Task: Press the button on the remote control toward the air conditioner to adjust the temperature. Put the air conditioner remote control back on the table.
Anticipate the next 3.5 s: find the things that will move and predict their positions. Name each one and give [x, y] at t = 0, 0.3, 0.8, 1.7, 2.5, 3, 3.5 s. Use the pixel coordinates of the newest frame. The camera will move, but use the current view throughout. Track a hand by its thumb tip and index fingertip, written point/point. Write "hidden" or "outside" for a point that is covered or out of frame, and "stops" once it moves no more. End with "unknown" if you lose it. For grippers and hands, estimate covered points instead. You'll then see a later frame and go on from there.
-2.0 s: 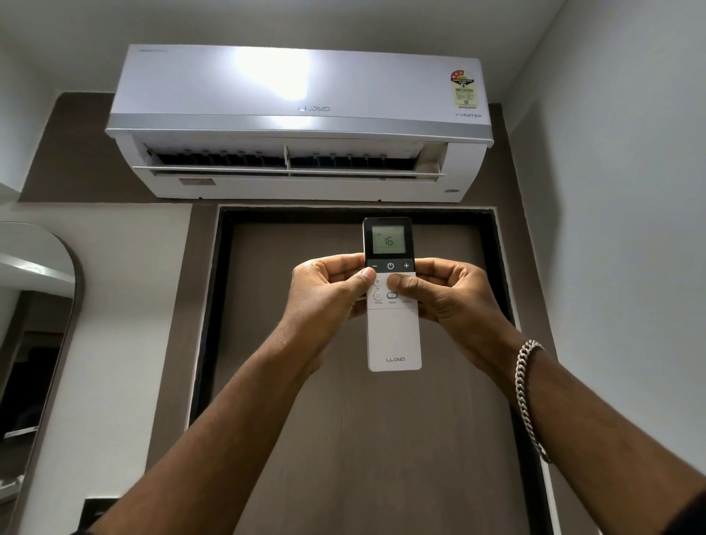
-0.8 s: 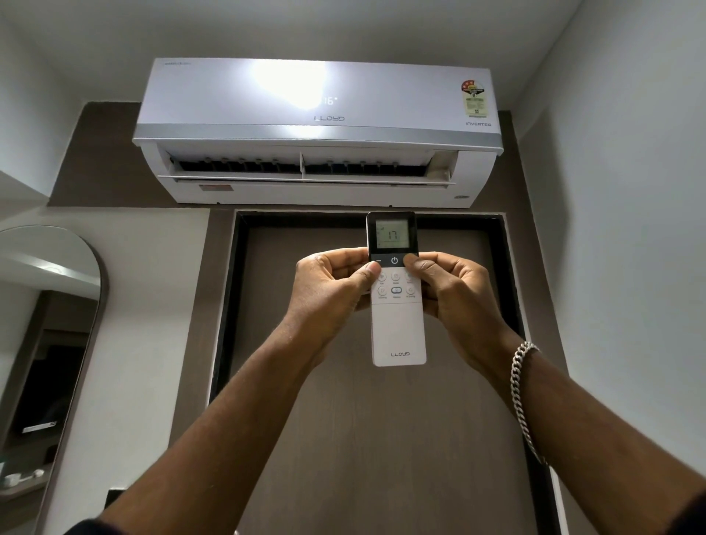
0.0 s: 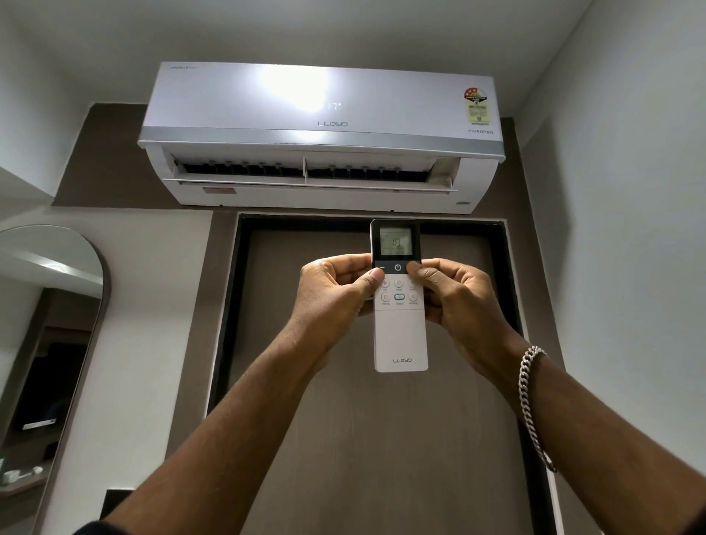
white air conditioner remote with black display: [398, 296] [402, 303] [400, 301] [404, 313] outside hidden hidden
left hand: [381, 269]/[381, 259] [385, 277]/[384, 267] [380, 276]/[382, 264] [388, 294]/[391, 282] outside unknown
right hand: [414, 265]/[408, 275] [416, 271]/[408, 280] [413, 269]/[408, 277] [419, 290]/[411, 296] outside unknown

